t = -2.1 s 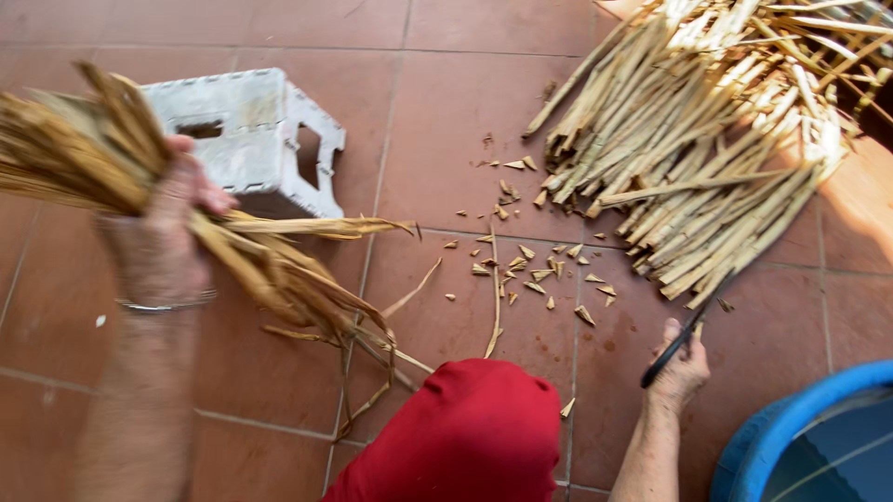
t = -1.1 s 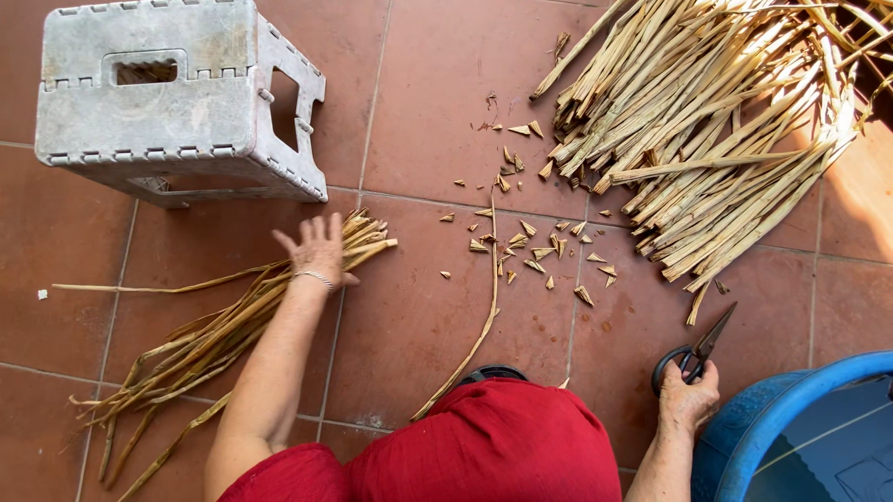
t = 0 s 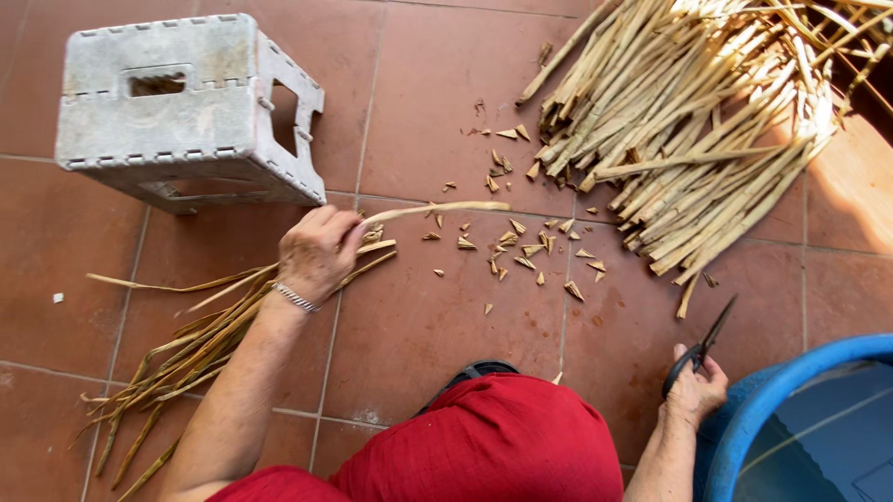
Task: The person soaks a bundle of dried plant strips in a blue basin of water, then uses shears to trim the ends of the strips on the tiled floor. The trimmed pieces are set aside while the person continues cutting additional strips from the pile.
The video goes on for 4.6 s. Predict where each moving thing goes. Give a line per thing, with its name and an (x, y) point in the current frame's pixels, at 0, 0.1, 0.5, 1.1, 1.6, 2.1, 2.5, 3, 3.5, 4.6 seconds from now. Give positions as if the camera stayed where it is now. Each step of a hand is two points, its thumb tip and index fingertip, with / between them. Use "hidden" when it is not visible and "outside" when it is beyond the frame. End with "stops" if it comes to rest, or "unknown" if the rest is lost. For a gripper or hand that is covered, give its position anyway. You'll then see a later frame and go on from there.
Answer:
black-handled shears: (699, 351) (702, 349) (699, 338) (680, 350) (671, 359) (663, 353) (681, 365) (685, 352) (695, 333) (691, 313)
single thin dried strip: (384, 216) (352, 236) (294, 309) hidden hidden hidden hidden hidden hidden hidden
bundle of long pale dried strips: (597, 84) (597, 84) (597, 84) (597, 84) (597, 84) (617, 68) (601, 40) (592, 22) (559, 143) (351, 179)
left hand: (361, 228)/(354, 227) (320, 243)/(313, 244) (278, 329)/(271, 325) (535, 164)/(527, 140) (614, 103)/(561, 46) (614, 124)/(577, 104) (606, 89)/(598, 88) (602, 52)/(599, 50) (522, 208)/(521, 204) (505, 211)/(499, 200)
right hand: (680, 338)/(708, 348) (680, 332)/(710, 343) (675, 325)/(704, 336) (657, 346)/(686, 357) (649, 353)/(687, 361) (641, 350)/(679, 357) (661, 357)/(691, 367) (668, 348)/(691, 353) (675, 332)/(700, 336) (677, 311)/(694, 312)

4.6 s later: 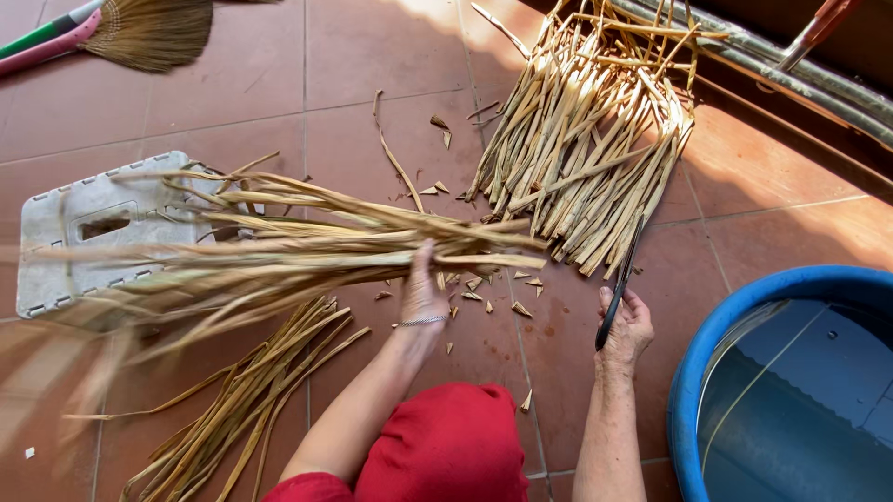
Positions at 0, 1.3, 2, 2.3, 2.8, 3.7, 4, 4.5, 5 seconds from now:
black-handled shears: (618, 290) (578, 333) (518, 311) (521, 312) (553, 313) (523, 311) (521, 308) (528, 308) (561, 308)
bundle of long pale dried strips: (300, 254) (386, 250) stops
small handful of dried strips: hidden hidden (494, 284) (488, 285) (465, 293) (490, 265) (489, 261) (487, 265) (437, 329)
left hand: (428, 244)/(429, 238) (544, 279)/(542, 280) (510, 264)/(512, 268) (507, 258)/(508, 266) (493, 271)/(488, 259) (516, 276)/(508, 272) (511, 273)/(507, 273) (507, 273)/(501, 269) (458, 343)/(465, 335)
right hand: (604, 291)/(622, 289) (579, 336)/(569, 321) (515, 314)/(513, 308) (520, 309)/(509, 315) (555, 309)/(539, 310) (524, 313)/(511, 313) (519, 310)/(515, 308) (529, 307)/(513, 316) (567, 303)/(547, 307)

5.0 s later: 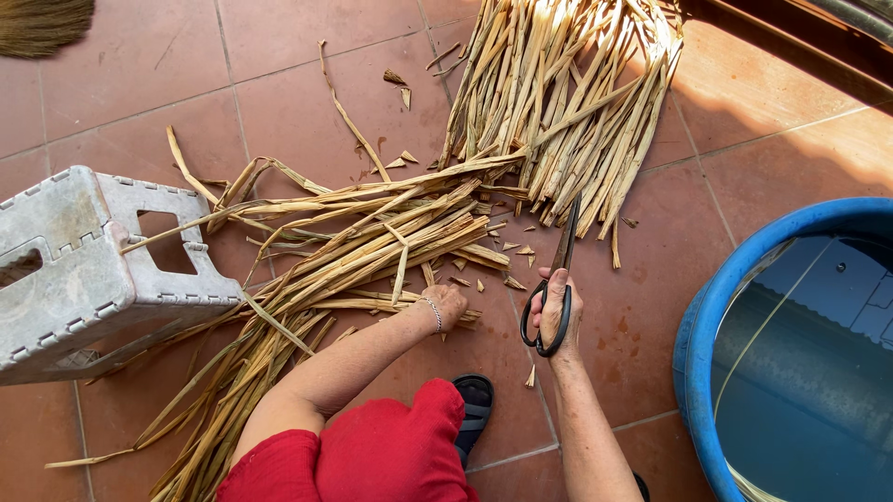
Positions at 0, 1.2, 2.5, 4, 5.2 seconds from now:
black-handled shears: (557, 276) (519, 275) (500, 276) (500, 277) (509, 278)
small handful of dried strips: (426, 307) (437, 232) (450, 243) (452, 231) (390, 202)
left hand: (450, 319)/(456, 308) (452, 214)/(451, 204) (481, 234)/(484, 231) (481, 230)/(480, 222) (418, 185)/(408, 170)
right hand: (564, 272)/(540, 274) (519, 279)/(506, 282) (496, 282)/(491, 281) (499, 283)/(488, 279) (505, 277)/(496, 284)

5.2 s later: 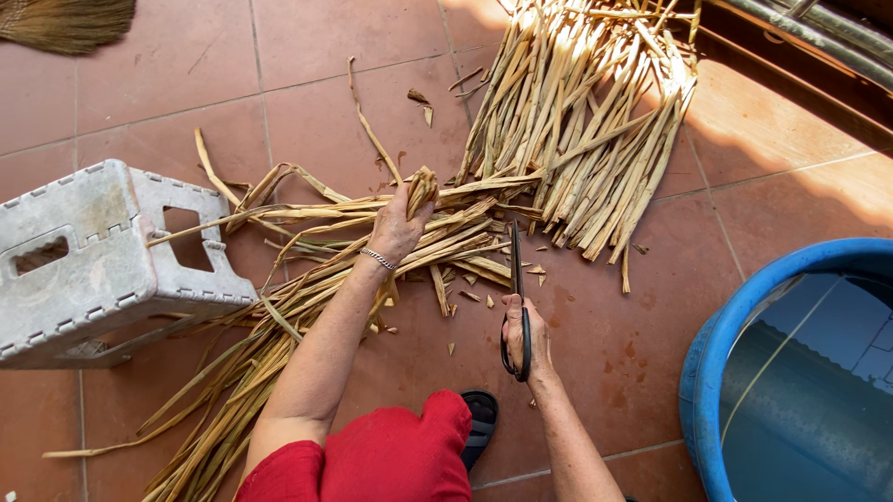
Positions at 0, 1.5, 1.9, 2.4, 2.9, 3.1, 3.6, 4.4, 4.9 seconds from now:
black-handled shears: (518, 297) (502, 302) (501, 298) (506, 297) (503, 298) (504, 300) (544, 299) (501, 299) (499, 297)
small handful of dried strips: (407, 216) (464, 256) (464, 256) (466, 259) (463, 256) (464, 257) (466, 262) (459, 255) (455, 258)
left hand: (435, 202)/(427, 186) (492, 262)/(492, 253) (490, 261)/(491, 250) (491, 264)/(493, 258) (489, 255)/(489, 253) (490, 259)/(491, 255) (490, 272)/(480, 260) (489, 257)/(490, 250) (486, 259)/(487, 251)
right hand: (515, 297)/(504, 303) (501, 304)/(491, 308) (499, 303)/(493, 303) (510, 300)/(490, 306) (512, 300)/(487, 303) (508, 301)/(488, 306) (554, 297)/(526, 299) (500, 302)/(492, 300) (499, 302)/(492, 307)

